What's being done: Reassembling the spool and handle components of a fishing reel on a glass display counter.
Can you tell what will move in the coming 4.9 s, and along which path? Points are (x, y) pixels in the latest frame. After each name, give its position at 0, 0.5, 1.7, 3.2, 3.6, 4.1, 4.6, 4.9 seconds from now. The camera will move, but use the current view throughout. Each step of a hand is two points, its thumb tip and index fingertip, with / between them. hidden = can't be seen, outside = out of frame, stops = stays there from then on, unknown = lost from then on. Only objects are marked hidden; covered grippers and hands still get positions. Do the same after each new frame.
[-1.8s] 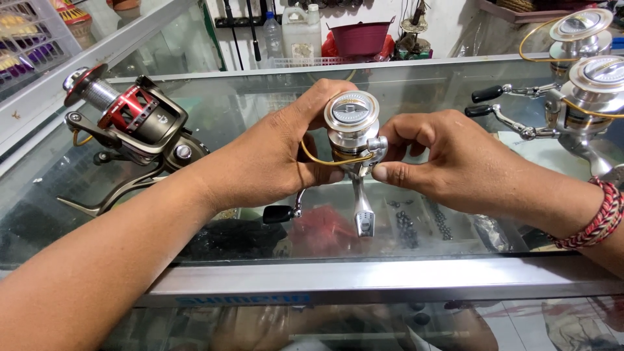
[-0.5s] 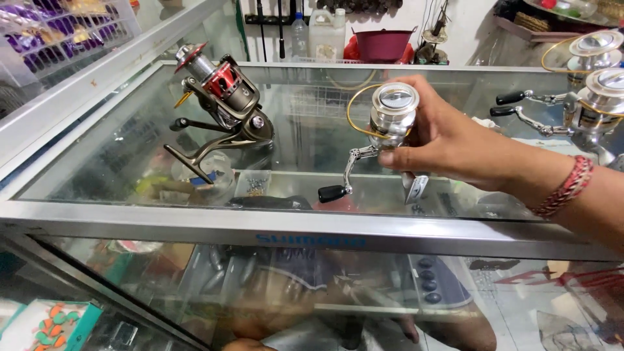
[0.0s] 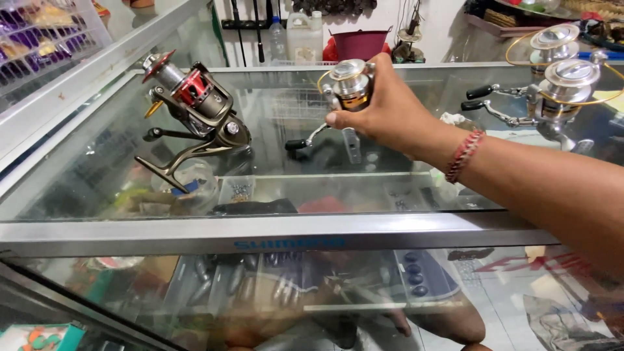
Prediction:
small silver spinning reel with gold bail: (350, 93) (309, 93) (251, 98) (285, 70) stops
silver spinning reel body with gold bail: (563, 103) (563, 103) (563, 103) (530, 83) (434, 116) (432, 114) (437, 118) (439, 120)
silver reel spool: (569, 83) (569, 83) (569, 83) (525, 63) (431, 100) (429, 102) (434, 106) (436, 107)
round silver drag knob: (572, 70) (572, 70) hidden hidden (441, 81) (445, 78) (454, 84) (457, 82)
right hand: (327, 120)/(360, 83) (294, 121)/(314, 74) (251, 126)/(270, 119) (489, 103)/(490, 41) (408, 138)/(405, 49) (434, 141)/(414, 105) (409, 141)/(417, 110) (413, 143)/(406, 99)

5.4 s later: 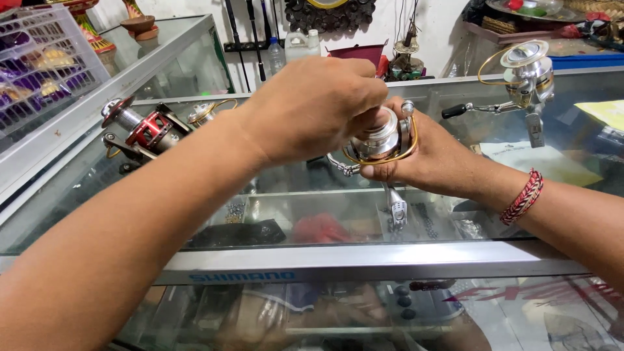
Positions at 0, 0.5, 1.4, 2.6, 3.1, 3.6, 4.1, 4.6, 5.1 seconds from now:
round silver drag knob: (376, 123) (376, 120) (376, 124) (373, 122) (374, 121) (374, 124) (376, 106) (310, 165) (300, 184)
left hand: (388, 114)/(353, 118) (361, 113)/(380, 118) (377, 128)/(379, 129) (376, 116)/(386, 116) (367, 115)/(365, 114) (354, 119)/(373, 124) (367, 82)/(367, 101) (292, 153)/(294, 167) (310, 167)/(303, 171)
right hand: (362, 171)/(375, 132) (363, 172)/(364, 128) (365, 170)/(371, 138) (363, 170)/(360, 130) (363, 170)/(375, 138) (362, 171)/(361, 151) (362, 171)/(366, 138) (368, 170)/(364, 140) (429, 146)/(384, 117)

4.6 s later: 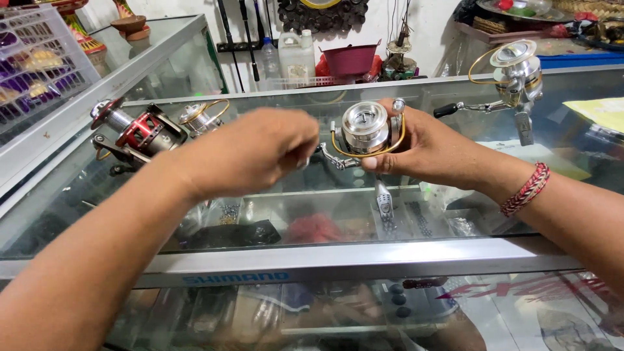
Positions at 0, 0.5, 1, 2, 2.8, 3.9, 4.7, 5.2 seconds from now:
silver spinning reel body with gold bail: (368, 144) (367, 147) (367, 147) (364, 147) (361, 132) (345, 115) stops
silver reel spool: (366, 126) (366, 128) (366, 128) (362, 128) (354, 73) (359, 182) (364, 178) (364, 178)
round silver drag knob: (303, 163) (294, 182) (290, 182) (290, 182) (290, 182) (290, 182) (299, 172) (335, 148)
crumpled white tissue: hidden hidden hidden hidden (434, 153) hidden (454, 154) (389, 119)
left hand: (285, 152)/(287, 166) (303, 166)/(297, 169) (353, 172)/(376, 97) (378, 164)/(375, 120) (355, 157)/(361, 98) (288, 116)/(301, 115) (297, 176)/(305, 175) (330, 148)/(345, 133)
right hand: (362, 167)/(357, 138) (421, 144)/(377, 115) (428, 157)/(425, 159) (370, 128)/(357, 111) (344, 87)/(345, 42) (366, 196)/(335, 174) (449, 168)/(433, 141) (379, 131)/(380, 114)

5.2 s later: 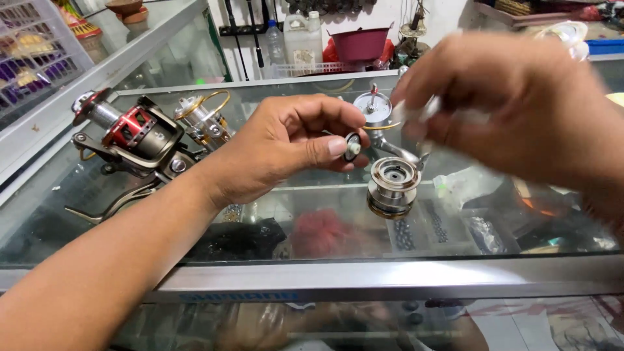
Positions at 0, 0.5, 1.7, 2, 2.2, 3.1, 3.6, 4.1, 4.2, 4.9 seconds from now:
silver reel spool: (393, 186) (393, 186) (393, 186) (393, 186) (393, 186) (393, 186) (393, 186) (389, 193) (379, 194) (341, 188)
round silver drag knob: (352, 146) (355, 147) (359, 141) (356, 137) (354, 135) (338, 195) (317, 187) stops
crumpled white tissue: (417, 112) (361, 143) (365, 144) (378, 141) (388, 130) (469, 155) (454, 146) stops
left hand: (347, 148)/(364, 129) (353, 141)/(371, 129) (353, 138)/(373, 123) (348, 129)/(375, 121) (347, 128)/(371, 118) (342, 199)/(350, 199) (329, 195)/(324, 195) (342, 199)/(349, 157) (342, 207)/(364, 152) (366, 221)/(369, 173)
right hand: (405, 127)/(408, 106) (372, 143)/(367, 141) (377, 145)/(374, 146) (387, 130)/(366, 130) (374, 147)/(364, 125) (468, 149)/(467, 145) (424, 192)/(387, 151) (394, 228)/(361, 183) (387, 224)/(354, 185) (447, 107)/(442, 93)

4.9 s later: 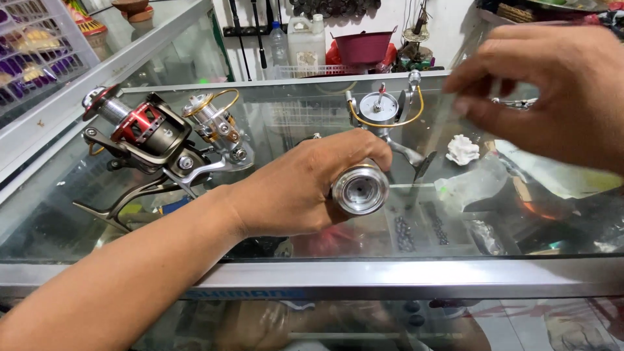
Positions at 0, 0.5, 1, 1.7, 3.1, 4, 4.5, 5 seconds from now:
silver spinning reel body with gold bail: (379, 112) (379, 112) (379, 112) (379, 112) hidden (385, 111) (395, 70) (357, 31)
silver reel spool: (360, 189) (363, 190) (350, 186) (343, 165) (384, 194) (384, 188) (384, 188) (384, 195)
crumpled white tissue: (462, 149) (461, 138) (399, 151) (440, 134) hidden hidden hidden hidden
left hand: (377, 223)/(381, 176) (368, 204)/(383, 182) (389, 197)/(366, 181) (386, 196)/(364, 166) (298, 140)/(285, 128) (367, 145)/(367, 140) (382, 113)/(393, 99) (358, 75)/(366, 65)
right hand: (457, 113)/(452, 100) (459, 143)/(446, 133) (405, 153)/(406, 139) (432, 135)/(429, 113) (395, 194)/(374, 184) (407, 132)/(404, 136) (413, 89)/(409, 99) (383, 214)/(356, 169)

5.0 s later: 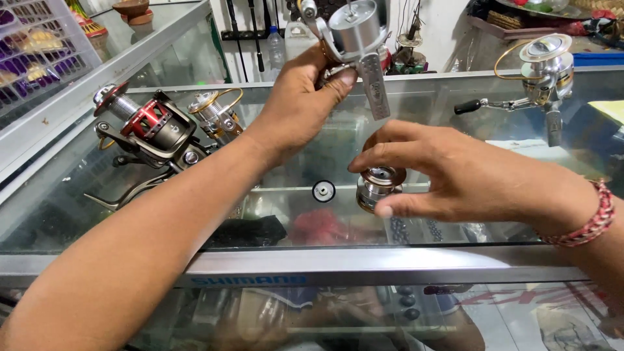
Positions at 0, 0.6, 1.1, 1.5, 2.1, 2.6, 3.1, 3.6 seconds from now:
silver spinning reel body with gold bail: (355, 34) (368, 112) (371, 127) (367, 123) (367, 130) (365, 125) (358, 110) (357, 108)
silver reel spool: (380, 187) (412, 149) stops
left hand: (356, 75)/(364, 66) (349, 150)/(354, 138) (357, 157)/(365, 141) (363, 157)/(375, 126) (364, 164)/(369, 117) (359, 158)/(366, 115) (357, 143)/(357, 95) (357, 141)/(359, 93)
right hand: (380, 204)/(355, 163) (395, 142)/(399, 137) (391, 149)/(403, 149) (388, 150)/(388, 145) (384, 167)/(380, 161) (383, 165)/(392, 152) (381, 146)/(402, 149) (387, 137)/(396, 137)

